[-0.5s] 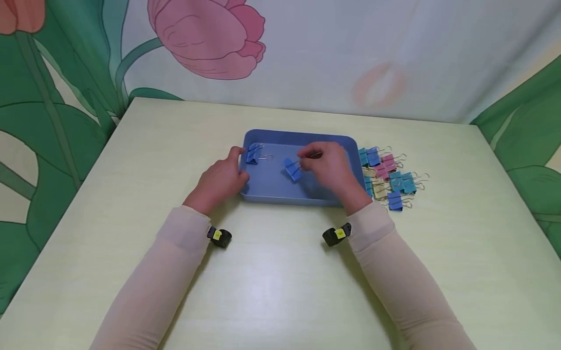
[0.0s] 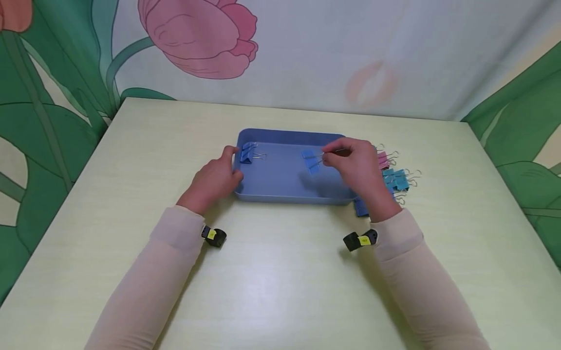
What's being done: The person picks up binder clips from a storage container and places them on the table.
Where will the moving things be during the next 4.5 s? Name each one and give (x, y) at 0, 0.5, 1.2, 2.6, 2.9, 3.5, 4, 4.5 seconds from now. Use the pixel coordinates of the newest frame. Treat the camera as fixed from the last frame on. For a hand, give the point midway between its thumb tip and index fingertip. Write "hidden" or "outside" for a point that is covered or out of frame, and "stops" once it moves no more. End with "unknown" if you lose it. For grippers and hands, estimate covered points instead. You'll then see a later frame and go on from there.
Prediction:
blue binder clip: (313, 161) (351, 170) (390, 190) (379, 212) stops
right hand: (312, 156) (351, 164) (387, 183) (373, 198) (377, 196) (359, 174) (341, 160) (324, 152)

